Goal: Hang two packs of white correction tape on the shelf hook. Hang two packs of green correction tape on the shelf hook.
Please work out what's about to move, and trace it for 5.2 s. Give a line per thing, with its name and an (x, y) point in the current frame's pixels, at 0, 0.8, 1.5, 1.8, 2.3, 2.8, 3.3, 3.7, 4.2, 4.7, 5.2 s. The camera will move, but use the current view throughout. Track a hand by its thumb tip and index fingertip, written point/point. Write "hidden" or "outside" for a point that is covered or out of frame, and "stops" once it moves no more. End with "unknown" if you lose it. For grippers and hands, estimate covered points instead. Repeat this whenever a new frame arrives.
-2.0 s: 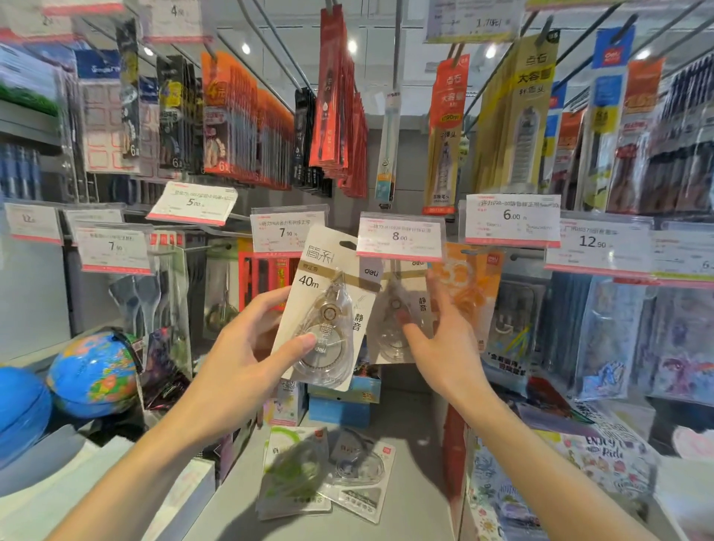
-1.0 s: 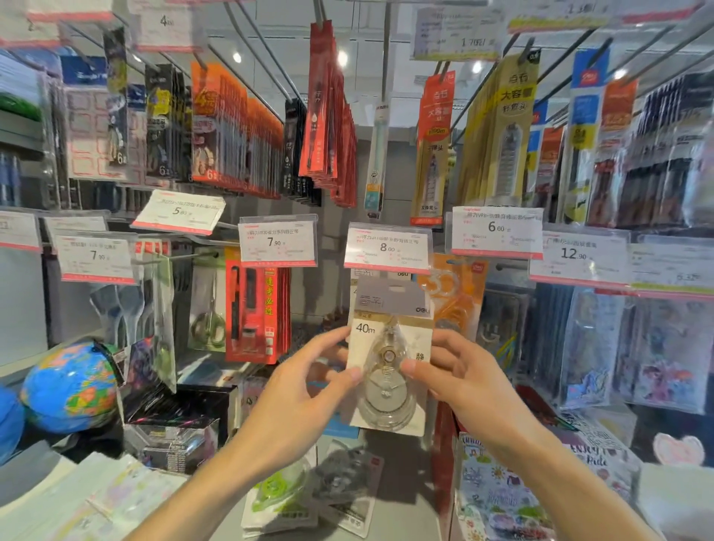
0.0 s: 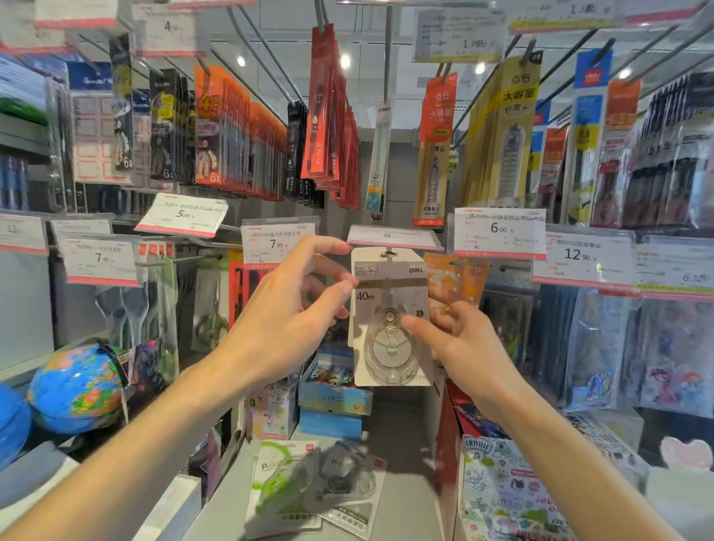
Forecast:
white correction tape pack: (392, 323) (378, 322) (380, 315) (376, 314) (384, 303) stops
green correction tape pack: (283, 485) (283, 485) (283, 485) (283, 485) (283, 485) (283, 485) (283, 485) (283, 485) (290, 486) (296, 487) (305, 450)
gray correction tape pack: (350, 487) (350, 487) (350, 487) (350, 487) (350, 487) (350, 487) (350, 487) (344, 473) (359, 496) stops
left hand: (346, 283)/(352, 253) (368, 320)/(352, 274) (371, 307)/(351, 268) (361, 314)/(352, 281) (326, 379)/(325, 364) (234, 431)/(237, 417) (168, 457)/(170, 439) (203, 468)/(213, 450) (252, 488)/(264, 464) (261, 484)/(270, 452) (273, 454)/(277, 415)
right hand: (406, 319)/(419, 292) (398, 328)/(418, 276) (391, 316)/(414, 276) (406, 324)/(411, 295) (432, 381)/(427, 373) (371, 450)/(365, 443) (300, 487)/(291, 478) (321, 476)/(326, 468) (344, 509)/(343, 499) (305, 489)/(309, 485) (312, 460)/(317, 435)

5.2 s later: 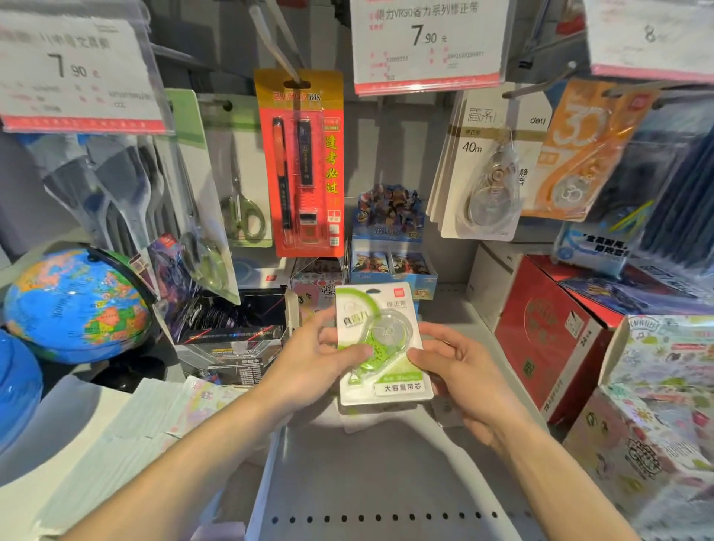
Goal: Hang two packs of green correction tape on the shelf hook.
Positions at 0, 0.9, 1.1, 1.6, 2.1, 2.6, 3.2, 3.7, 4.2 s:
green correction tape pack: (380, 342) (289, 348) (290, 346) (287, 341) (332, 354) (366, 274) (353, 194) (341, 180) (332, 185)
green correction tape pack: (374, 415) (374, 415) (374, 415) (326, 384) (377, 377) (682, 299) outside (691, 107) (693, 95)
7.90 price tag: (430, 42) (430, 42) (430, 42) (430, 42) (430, 42) (430, 42) outside outside outside
left hand: (367, 355)/(356, 313) (272, 361)/(256, 299) (270, 360)/(253, 297) (260, 352)/(247, 291) (298, 374)/(293, 330) (361, 312)/(343, 248) (390, 218)/(340, 114) (371, 219)/(313, 98) (342, 228)/(308, 117)
right hand: (410, 355)/(408, 329) (322, 382)/(375, 376) (316, 384)/(365, 376) (344, 378)/(379, 341) (409, 376)/(430, 345) (537, 287)/(557, 248) (540, 221)/(561, 185) (466, 158)/(463, 158) (452, 137)/(515, 94)

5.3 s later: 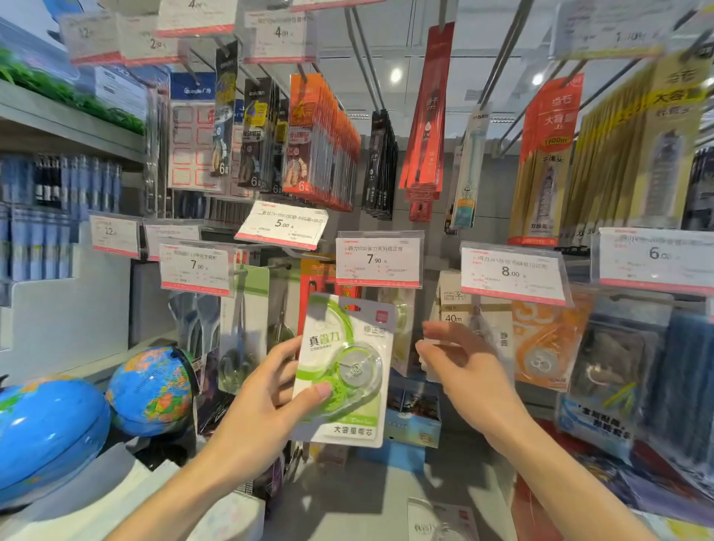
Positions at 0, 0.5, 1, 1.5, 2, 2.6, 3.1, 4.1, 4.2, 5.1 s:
green correction tape pack: (344, 370) (394, 383) (432, 366) (395, 325) (387, 320) (384, 320) (381, 327) (391, 315) (394, 315) (388, 307)
7.90 price tag: (379, 259) (379, 259) (373, 252) (370, 241) (372, 246) (381, 260) stops
left hand: (325, 393)/(318, 342) (376, 393)/(363, 338) (343, 286)/(338, 264) (342, 286)/(332, 254) (344, 295)/(339, 254) (353, 320)/(344, 277) (365, 318)/(347, 269) (384, 308)/(373, 279) (387, 306)/(378, 283) (346, 473)/(346, 461)
right hand: (422, 342)/(422, 326) (414, 381)/(432, 368) (453, 365)/(483, 352) (408, 315)/(426, 292) (404, 311)/(424, 288) (403, 320)/(421, 293) (405, 329)/(428, 286) (402, 307)/(424, 283) (403, 308)/(424, 285) (465, 494)/(461, 491)

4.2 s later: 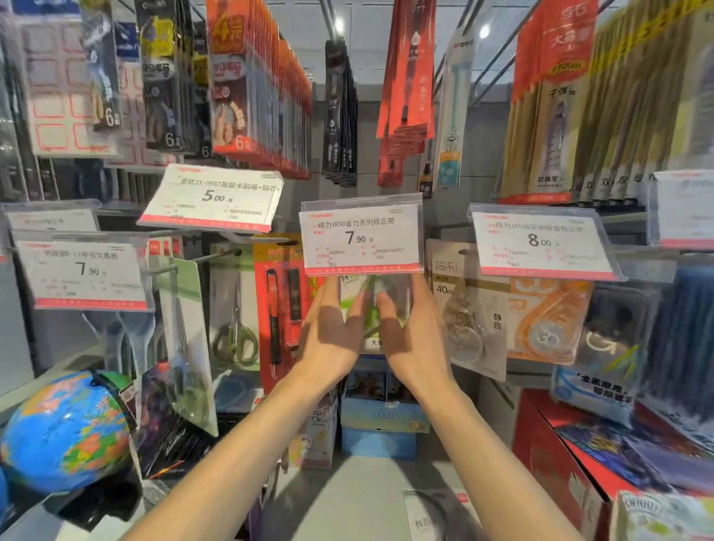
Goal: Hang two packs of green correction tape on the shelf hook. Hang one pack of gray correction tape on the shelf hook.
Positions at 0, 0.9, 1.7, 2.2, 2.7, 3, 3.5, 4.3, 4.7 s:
gray correction tape pack: (442, 518) (442, 518) outside (434, 516) (416, 498) (425, 468) (436, 374) (386, 317) (373, 313)
7.90 price tag: (361, 236) (361, 236) (361, 236) (361, 236) (361, 236) (361, 236) (361, 236) (357, 203) (354, 207)
left hand: (366, 290)/(351, 263) (338, 492)/(336, 478) outside (415, 515)/(399, 468) (398, 506)/(380, 452) (408, 479)/(382, 409) (396, 356)/(345, 288) (326, 286)/(316, 228) (318, 292)/(312, 237)
right hand: (385, 291)/(405, 260) (472, 488)/(466, 485) (452, 539)/(463, 538) (446, 523)/(471, 483) (435, 509)/(453, 468) (446, 477)/(458, 436) (459, 384)/(473, 343) (402, 320)/(422, 291) (389, 315)/(415, 285)

